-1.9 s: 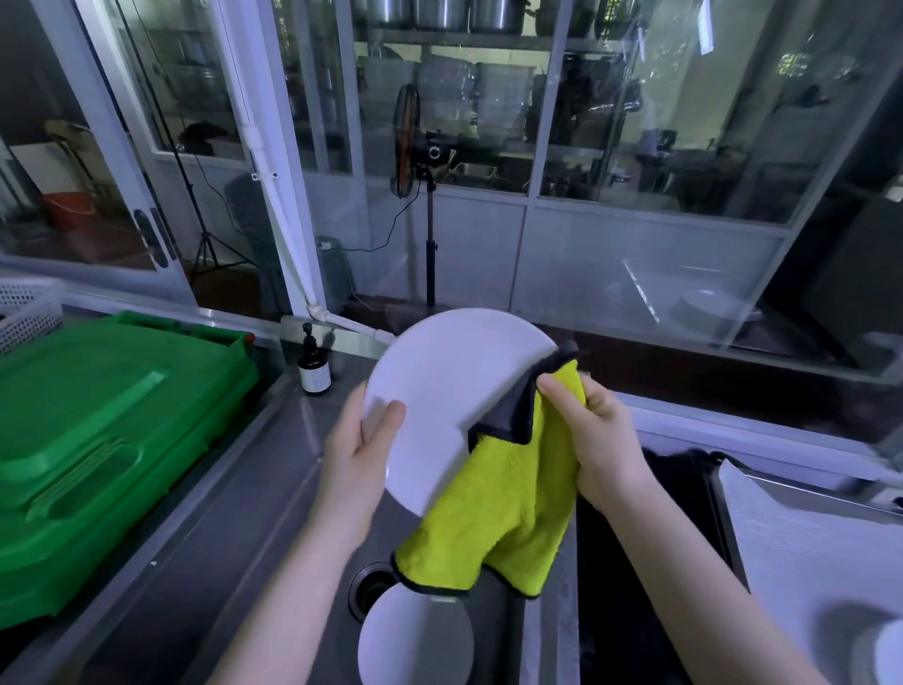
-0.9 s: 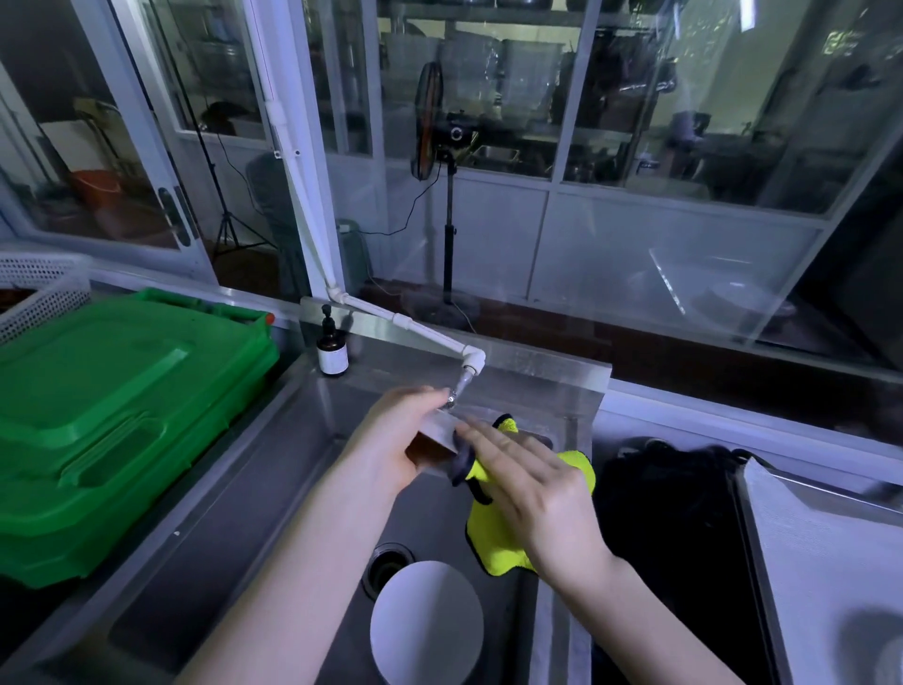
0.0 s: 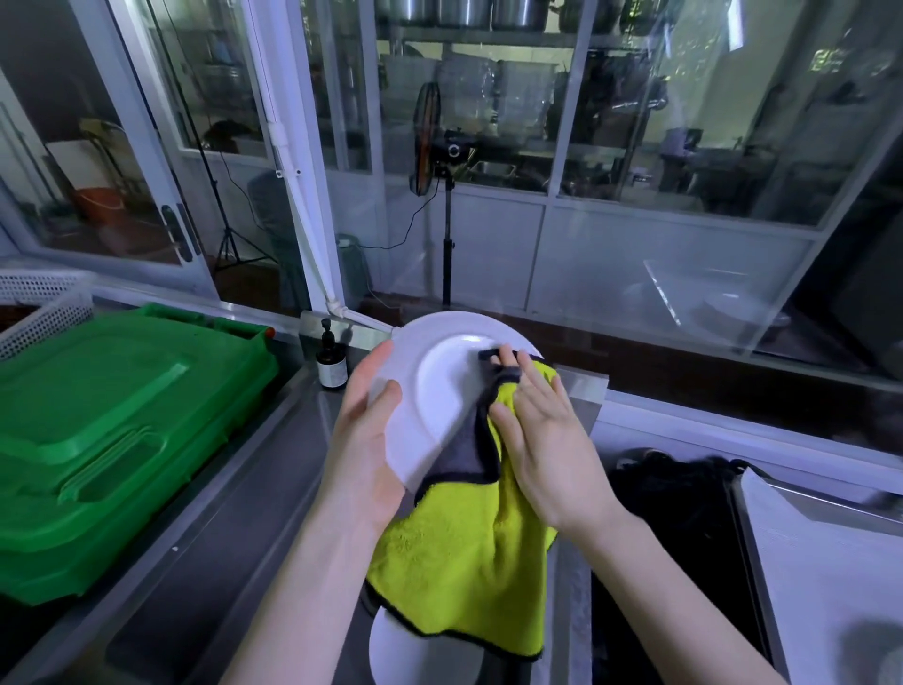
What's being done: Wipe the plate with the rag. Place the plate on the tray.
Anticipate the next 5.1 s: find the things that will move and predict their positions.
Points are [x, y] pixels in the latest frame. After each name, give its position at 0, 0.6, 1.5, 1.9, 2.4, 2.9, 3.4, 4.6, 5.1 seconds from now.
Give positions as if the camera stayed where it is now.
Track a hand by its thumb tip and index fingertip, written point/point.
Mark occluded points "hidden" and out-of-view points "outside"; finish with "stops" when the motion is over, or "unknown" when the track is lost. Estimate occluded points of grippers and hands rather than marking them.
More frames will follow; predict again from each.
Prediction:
white round plate: [460, 405] [471, 419] [455, 411] [458, 383] [445, 390] [457, 403] [475, 416] [478, 376] [497, 387]
yellow and gray rag: [473, 523] [491, 511] [487, 513] [482, 459] [509, 516] [473, 502] [495, 473] [543, 532] [603, 559]
left hand: [397, 383]/[398, 346] [438, 393]/[444, 342] [387, 383]/[391, 345] [390, 363]/[391, 328] [372, 366]/[364, 344] [410, 384]/[405, 356] [437, 401]/[441, 388] [418, 349]/[414, 326] [441, 356]/[429, 337]
right hand: [495, 405]/[486, 400] [499, 356]/[488, 324] [529, 372]/[524, 331] [417, 475]/[405, 420] [545, 402]/[548, 351] [500, 377]/[497, 331] [471, 383]/[463, 338] [601, 434]/[577, 415] [584, 423]/[572, 393]

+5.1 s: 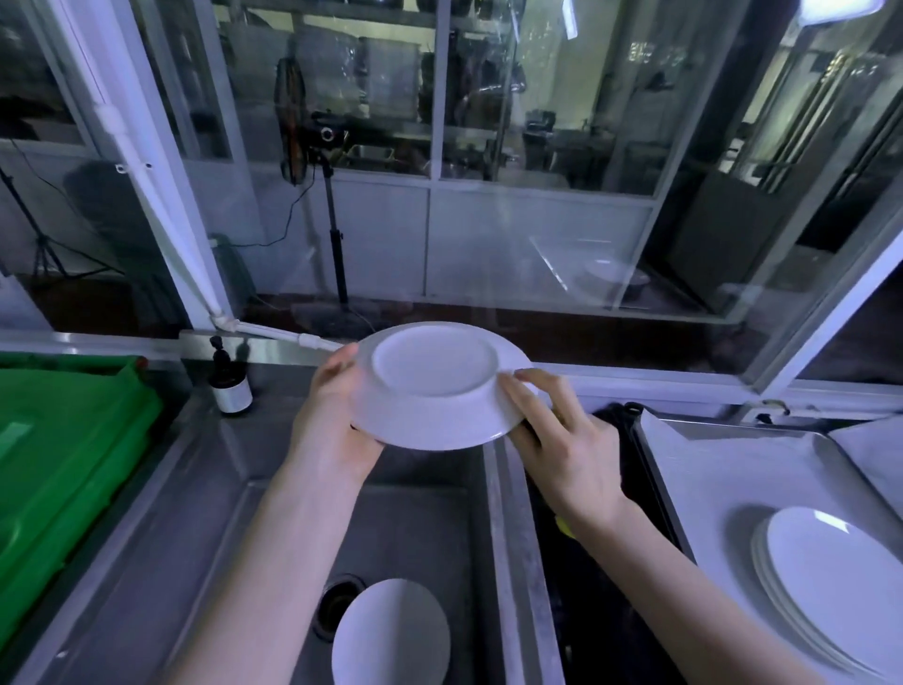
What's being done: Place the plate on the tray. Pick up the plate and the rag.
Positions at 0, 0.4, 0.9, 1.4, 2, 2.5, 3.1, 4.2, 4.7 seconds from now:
white round plate: [440, 384] [451, 361] [568, 398] [850, 505] [871, 587] [825, 589] [794, 559] stops
yellow and gray rag: [564, 525] [507, 505] [627, 574] outside outside outside outside [505, 669] outside
white round plate: [391, 641] [391, 641] [391, 641] [391, 641] [391, 641] [391, 641] [391, 641] [392, 646] [402, 667]
left hand: [374, 361]/[358, 343] [356, 314]/[377, 321] [479, 390]/[482, 367] [749, 466]/[763, 442] [795, 564]/[827, 530] [765, 564]/[805, 541] [770, 554]/[756, 519] [353, 619]/[347, 604] [343, 656]/[338, 621]
right hand: [526, 403]/[512, 378] [523, 357]/[518, 382] [654, 420]/[662, 408] outside outside outside outside [412, 590]/[421, 569] [427, 630]/[431, 611]

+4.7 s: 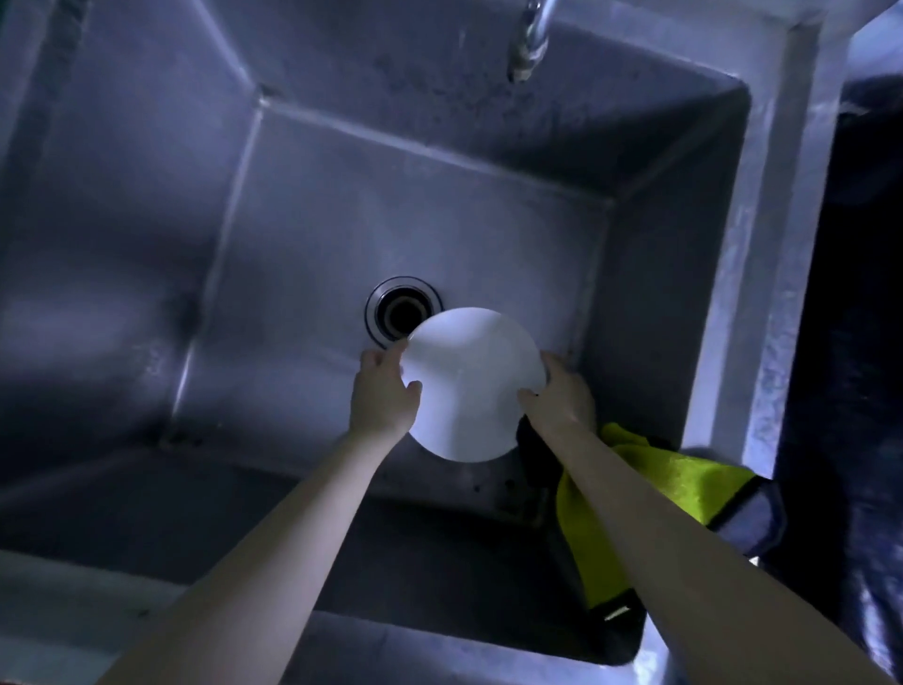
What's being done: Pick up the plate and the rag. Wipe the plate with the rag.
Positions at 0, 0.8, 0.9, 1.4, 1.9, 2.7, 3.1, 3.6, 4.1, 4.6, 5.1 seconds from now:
yellow and gray rag: [628, 501] [529, 471] [533, 461] [681, 469] hidden hidden hidden hidden hidden hidden hidden
white round plate: [471, 383] [464, 384] [468, 380] [519, 314] [665, 261] outside outside outside outside outside [868, 167]
left hand: [411, 385]/[406, 341] [397, 369]/[415, 323] [402, 359]/[416, 306] [425, 280]/[410, 197] unknown
right hand: [525, 388]/[532, 362] [530, 378]/[542, 351] [541, 376]/[555, 344] [716, 291]/[728, 256] unknown

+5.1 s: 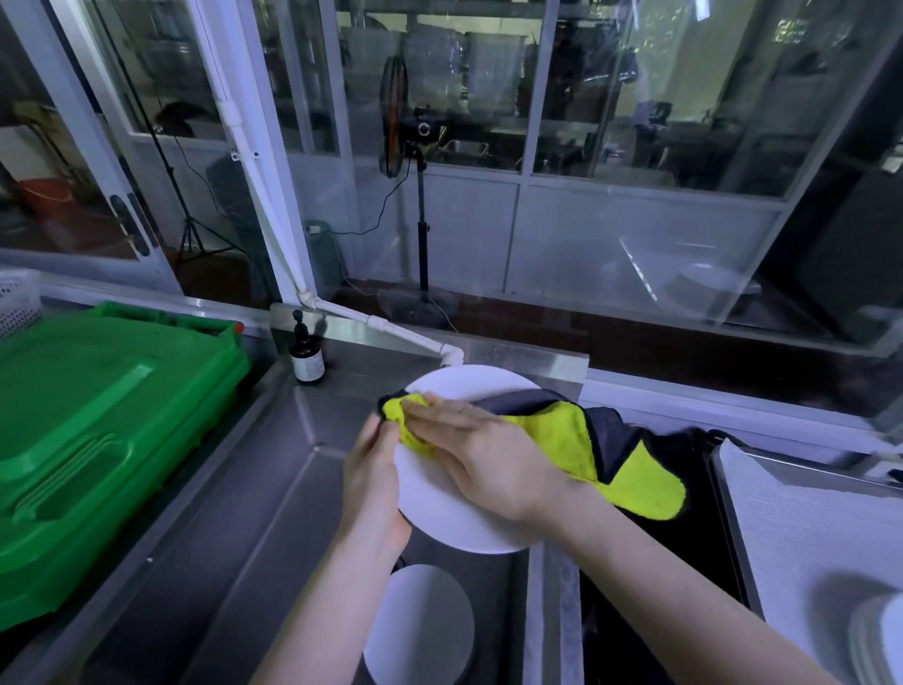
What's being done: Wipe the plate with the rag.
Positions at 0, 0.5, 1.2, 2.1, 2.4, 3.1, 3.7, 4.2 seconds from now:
yellow and gray rag: [550, 441] [539, 505] [541, 495] [493, 521] [547, 467] [495, 499] [557, 434] [547, 467]
white round plate: [477, 458] [467, 448] [445, 433] [439, 412] [444, 435] [451, 403] [456, 443] [442, 439]
left hand: [399, 420]/[411, 395] [389, 404]/[394, 368] [362, 394]/[369, 357] [350, 386]/[351, 351] [372, 377]/[385, 339] [389, 403]/[378, 375] [402, 377]/[423, 358] [385, 372]/[408, 352]
right hand: [438, 441]/[404, 412] [499, 411]/[484, 371] [512, 373]/[518, 382] [519, 393]/[525, 427] [505, 368]/[518, 380] [531, 379]/[531, 392] [481, 354]/[496, 352] [498, 371]/[516, 384]

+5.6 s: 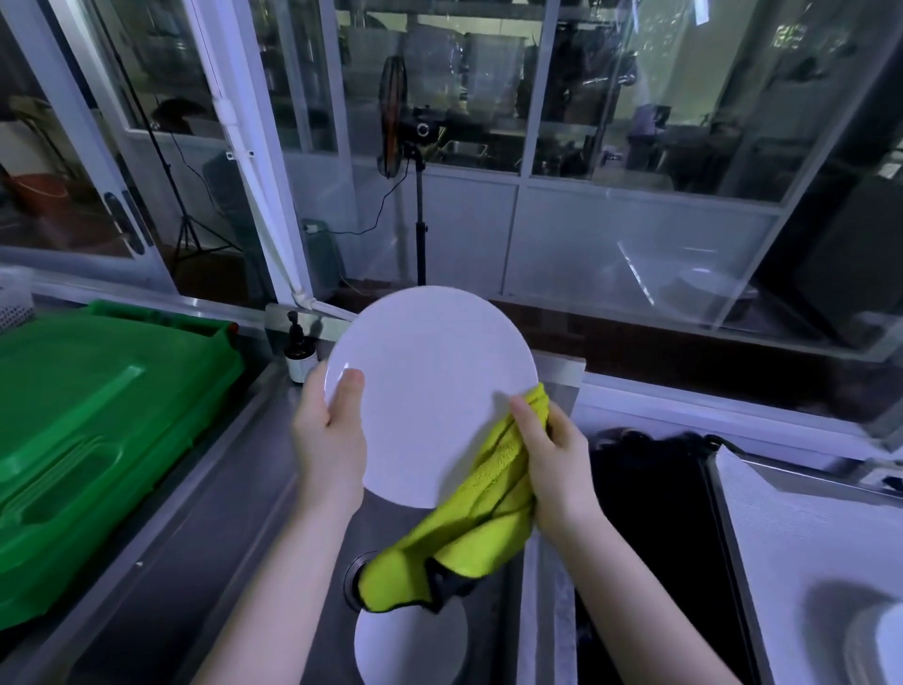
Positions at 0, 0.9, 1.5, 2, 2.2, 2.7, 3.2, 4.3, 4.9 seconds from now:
yellow and gray rag: [477, 516] [481, 497] [539, 456] [537, 473] [536, 469] [499, 481] [526, 474] [507, 481] [520, 457]
white round plate: [430, 395] [441, 402] [438, 443] [426, 436] [425, 462] [437, 394] [434, 432] [428, 407] [436, 419]
left hand: [352, 368]/[362, 348] [373, 387]/[370, 373] [387, 380]/[400, 372] [385, 369]/[394, 357] [422, 383]/[429, 363] [374, 376]/[379, 360] [377, 381]/[386, 368] [368, 386]/[370, 368] [345, 374]/[326, 365]
right hand: [509, 402]/[507, 424] [515, 382]/[515, 398] [479, 366]/[496, 372] [482, 378]/[499, 387] [461, 386]/[484, 390] [509, 370]/[521, 392] [490, 374]/[511, 391] [497, 376]/[510, 394] [487, 369]/[502, 372]

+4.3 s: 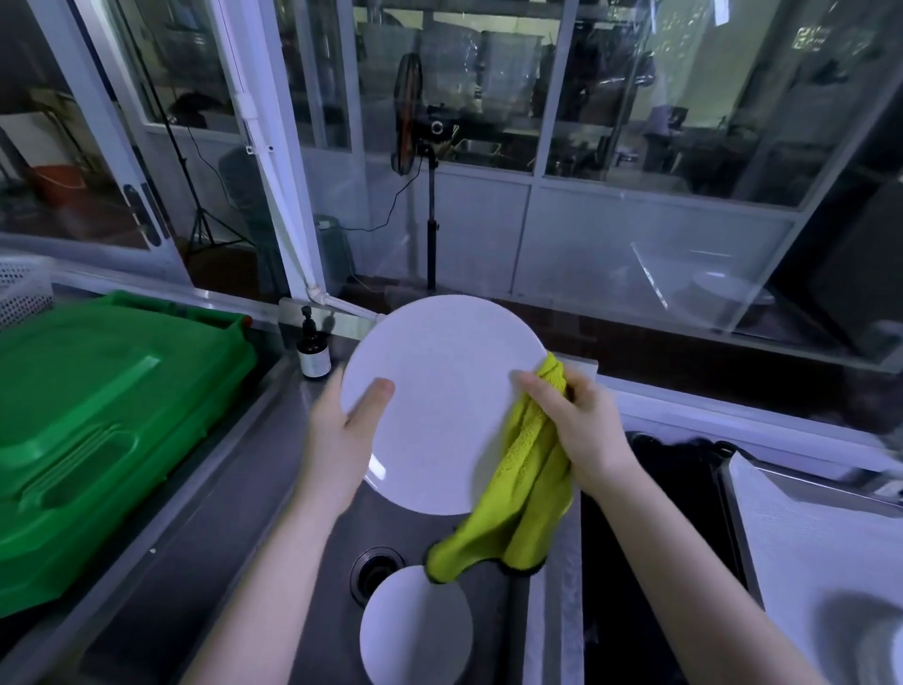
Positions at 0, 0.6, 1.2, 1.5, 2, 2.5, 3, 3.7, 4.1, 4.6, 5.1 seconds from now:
yellow and gray rag: [522, 480] [536, 457] [480, 533] [477, 472] [457, 482] [468, 446] [479, 467] [468, 469] [494, 458] [461, 434] [490, 465]
white round plate: [444, 404] [452, 416] [456, 433] [444, 418] [456, 450] [464, 442] [441, 430] [471, 455] [432, 421] [440, 405] [433, 410]
left hand: [385, 381]/[388, 363] [363, 369]/[344, 359] [411, 420]/[387, 400] [420, 420]/[399, 383] [419, 425]/[408, 414] [416, 404]/[406, 395] [400, 401]/[389, 385] [416, 415]/[398, 356] [361, 382]/[354, 344] [370, 370]/[364, 340] [372, 378]/[363, 347]
right hand: [514, 375]/[526, 394] [505, 368]/[519, 371] [459, 472]/[456, 432] [477, 324]/[471, 312] [455, 397]/[467, 370] [428, 467]/[417, 409] [448, 464]/[446, 399] [420, 437]/[406, 379] [497, 400]/[505, 345] [413, 486]/[409, 417] [460, 459]/[466, 396]

